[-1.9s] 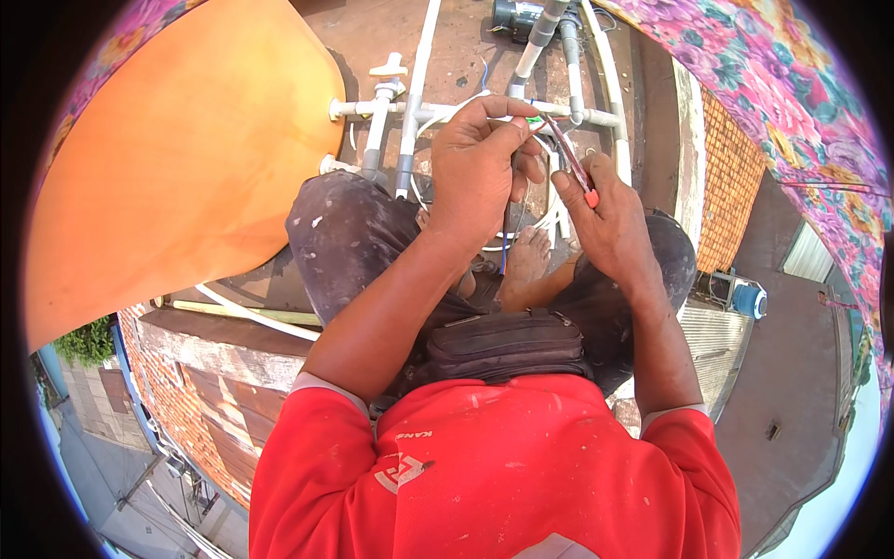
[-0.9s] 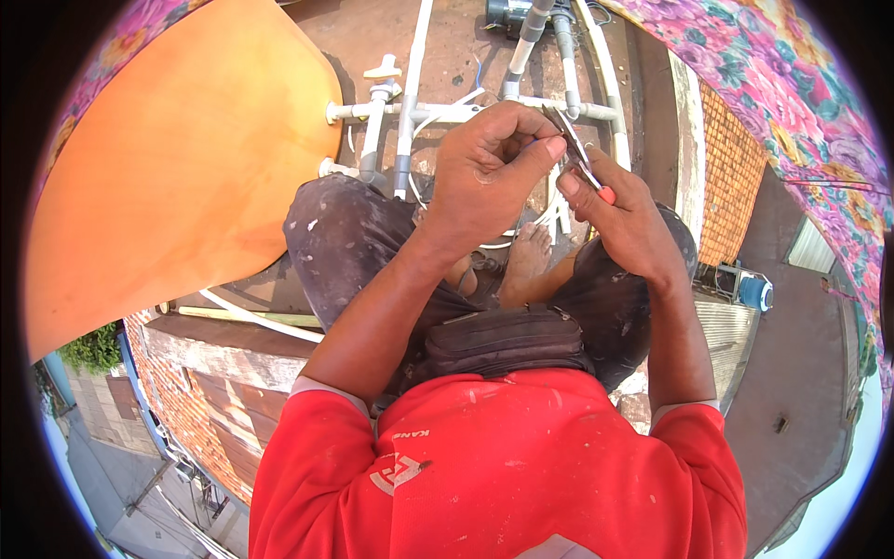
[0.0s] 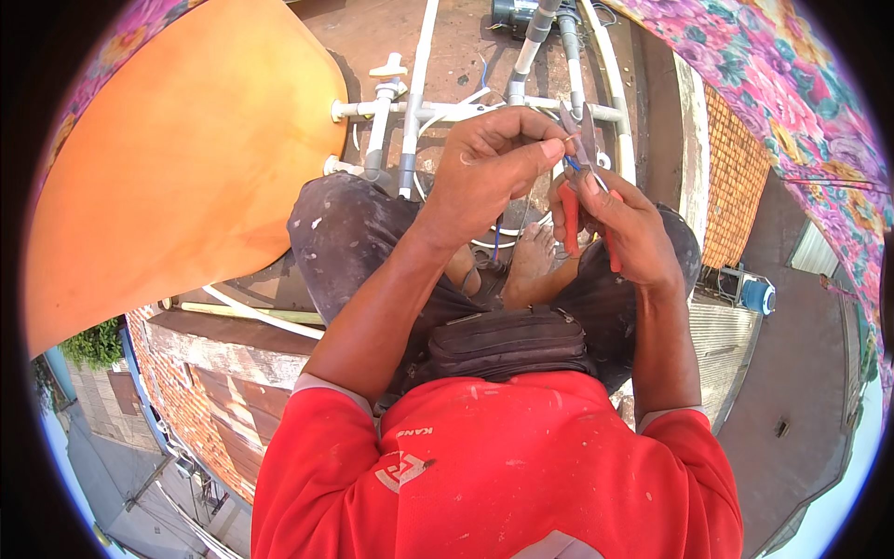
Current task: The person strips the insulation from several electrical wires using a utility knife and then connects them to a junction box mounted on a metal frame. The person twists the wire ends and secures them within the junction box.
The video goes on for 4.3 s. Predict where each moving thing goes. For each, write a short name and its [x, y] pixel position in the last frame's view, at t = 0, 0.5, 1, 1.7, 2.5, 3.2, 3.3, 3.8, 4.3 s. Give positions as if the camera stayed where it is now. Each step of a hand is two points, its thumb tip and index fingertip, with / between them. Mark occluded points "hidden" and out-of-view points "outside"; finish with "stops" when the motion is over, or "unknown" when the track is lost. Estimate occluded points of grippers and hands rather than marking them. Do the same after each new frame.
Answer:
red-handled scissors: [585, 170] [640, 150] [637, 143] [621, 135] [581, 166] [577, 167] [577, 168] [578, 167] [586, 172]
short blue and black wires: [568, 161] [563, 153] [520, 230] [546, 163] [552, 140] [555, 142] [555, 142] [557, 144] [572, 157]
left hand: [551, 147]/[564, 145] [556, 153]/[560, 159] [548, 144]/[554, 151] [543, 140]/[543, 157] [543, 150]/[543, 148] [545, 151]/[547, 156] [545, 152]/[548, 157] [546, 154]/[552, 160] [556, 158]/[559, 167]
right hand: [586, 171]/[554, 196] [596, 156]/[597, 142] [609, 135]/[601, 147] [569, 149]/[577, 136] [587, 183]/[596, 161] [579, 184]/[590, 162] [577, 186]/[589, 164] [586, 181]/[591, 158] [580, 211]/[567, 194]

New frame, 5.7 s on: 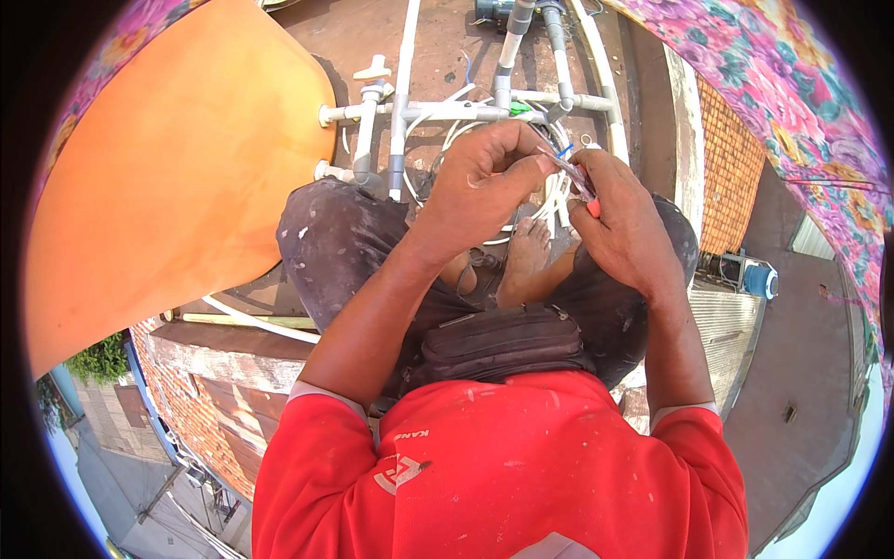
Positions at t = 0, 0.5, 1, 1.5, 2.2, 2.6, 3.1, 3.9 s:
red-handled scissors: [578, 182] [575, 179] [577, 178] [574, 177] [634, 153] [676, 182] [694, 69] outside
short blue and black wires: [560, 154] [558, 157] [556, 153] [555, 151] [503, 249] [567, 204] [534, 44] hidden
left hand: [546, 165]/[547, 171] [547, 162]/[549, 174] [545, 161]/[548, 179] [545, 156]/[548, 179] [547, 172]/[545, 188] [606, 193]/[595, 198] [543, 46]/[530, 35] outside
right hand: [578, 205]/[578, 174] [576, 215]/[570, 196] [579, 223]/[566, 201] [575, 214]/[571, 192] [599, 182]/[587, 161] [622, 187]/[634, 163] [651, 74]/[650, 64] outside

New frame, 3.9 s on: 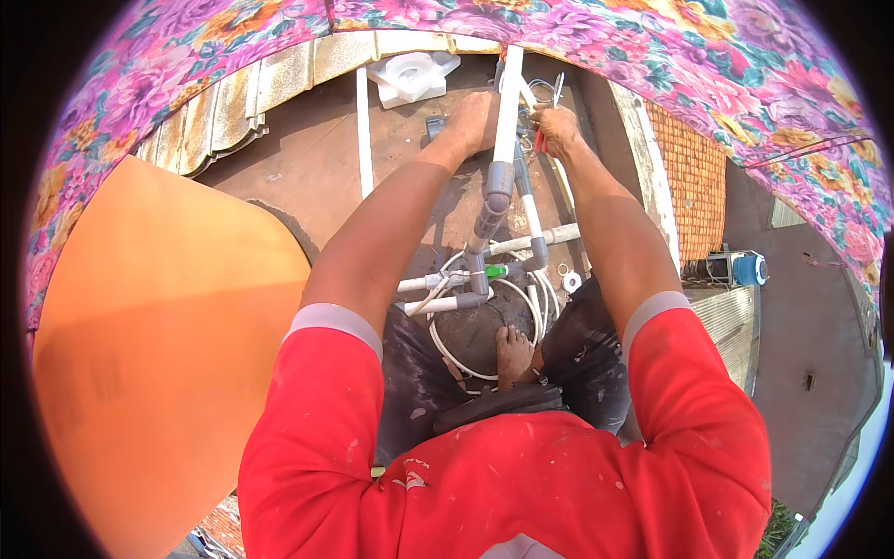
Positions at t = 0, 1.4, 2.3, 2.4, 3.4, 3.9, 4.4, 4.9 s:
red-handled scissors: [550, 112] [564, 105] [534, 113] [533, 112] [536, 115] [535, 113] [541, 124] [532, 113]
right hand: [532, 112]/[535, 106] [543, 104]/[543, 96] [540, 133]/[546, 130] [539, 132]/[545, 130] [538, 138]/[536, 135] stops

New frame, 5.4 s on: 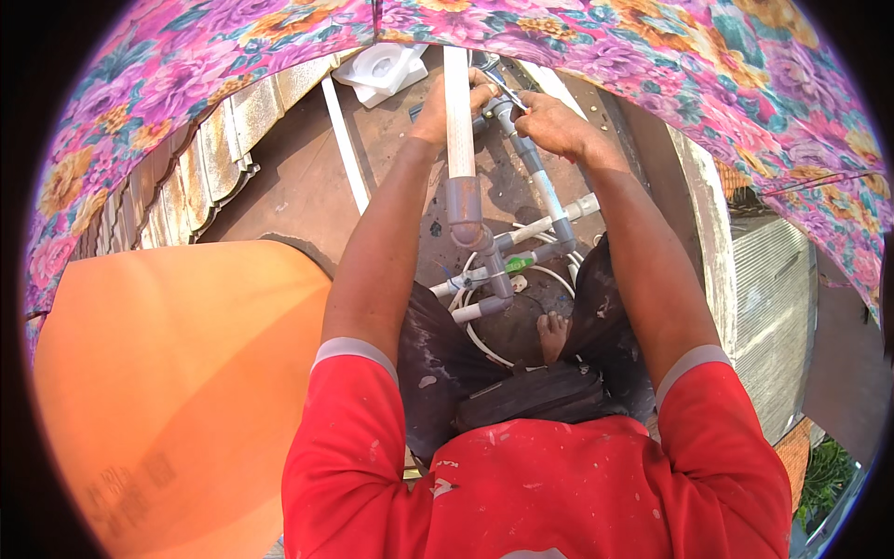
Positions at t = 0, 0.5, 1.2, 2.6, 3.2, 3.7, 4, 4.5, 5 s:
red-handled scissors: [513, 96] [522, 108] [518, 88] [532, 75] [536, 90] [539, 100] [533, 79] [514, 94] [506, 90]
short blue and black wires: [490, 73] [497, 87] [493, 79] [503, 89] [505, 90] [506, 91] [505, 94] [493, 83] [493, 76]
right hand: [521, 124]/[519, 120] [518, 123]/[513, 125] [522, 110]/[530, 106] [499, 84]/[516, 96] [564, 68]/[571, 68] [514, 89]/[517, 92] [509, 81]/[515, 89] [521, 119]/[526, 112] [517, 113]/[521, 104]

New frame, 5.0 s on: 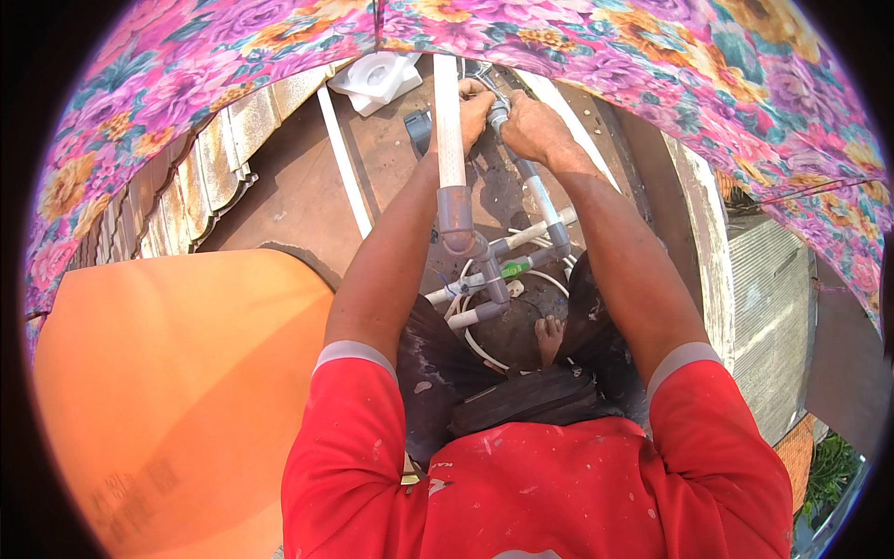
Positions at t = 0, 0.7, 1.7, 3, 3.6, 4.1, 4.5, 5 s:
red-handled scissors: [500, 95] [508, 111] [500, 100] [499, 100] [599, 137] [535, 113] [510, 104] [518, 108]
short blue and black wires: [486, 81] [490, 89] [486, 83] [488, 94] [495, 97] [506, 100] stops
left hand: [490, 96]/[492, 99] [484, 90]/[490, 93] [486, 94]/[488, 103] [498, 100]/[495, 102] [493, 99]/[491, 98] [508, 101]/[504, 100] stops
right hand: [511, 117]/[515, 108] [498, 128]/[494, 125] [505, 124]/[507, 123] [498, 122]/[510, 119] [570, 132]/[580, 134] [537, 132]/[553, 129] [517, 122]/[523, 114] [513, 125]/[518, 130]

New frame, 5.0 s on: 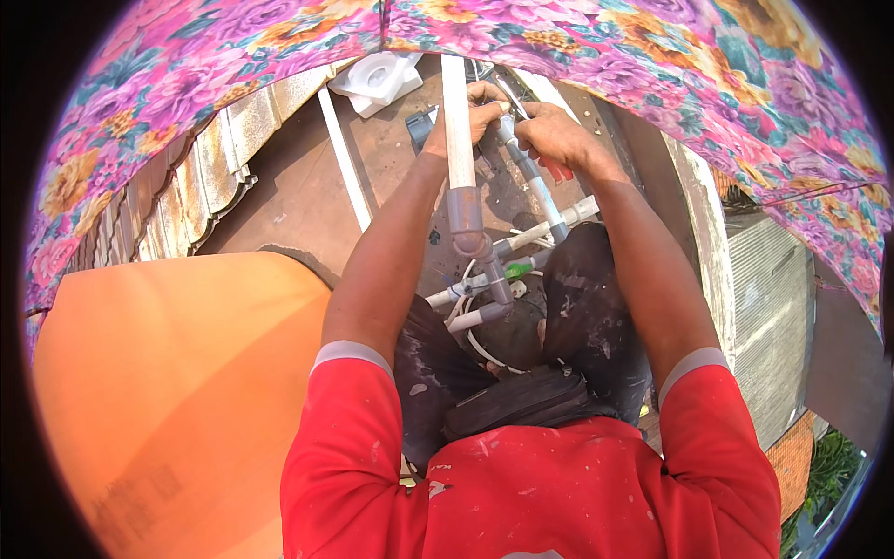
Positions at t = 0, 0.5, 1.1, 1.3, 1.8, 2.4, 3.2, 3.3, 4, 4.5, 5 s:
red-handled scissors: [521, 112] [514, 112] [543, 125] [612, 171] hidden hidden hidden hidden hidden hidden hidden
short blue and black wires: [507, 105] [506, 105] [511, 102] [503, 106] [509, 105] [509, 100] [502, 100] [504, 100] [485, 140] [493, 115] [492, 103]
left hand: [505, 105]/[507, 105] [506, 106]/[503, 109] [508, 104]/[507, 105] [500, 107]/[499, 107] [508, 105]/[504, 107] [511, 102]/[510, 104] [500, 101]/[497, 102] [500, 102]/[499, 100] [491, 117]/[459, 69] [502, 115]/[474, 73] [493, 104]/[494, 107]
right hand: [516, 129]/[520, 133] [521, 131]/[520, 127] [539, 130]/[540, 137] [601, 172]/[615, 182] [546, 111]/[543, 93] [512, 102]/[520, 91] [508, 102]/[507, 88] [511, 97]/[512, 89] [530, 81]/[529, 84] [491, 95]/[491, 94] [499, 91]/[500, 89]

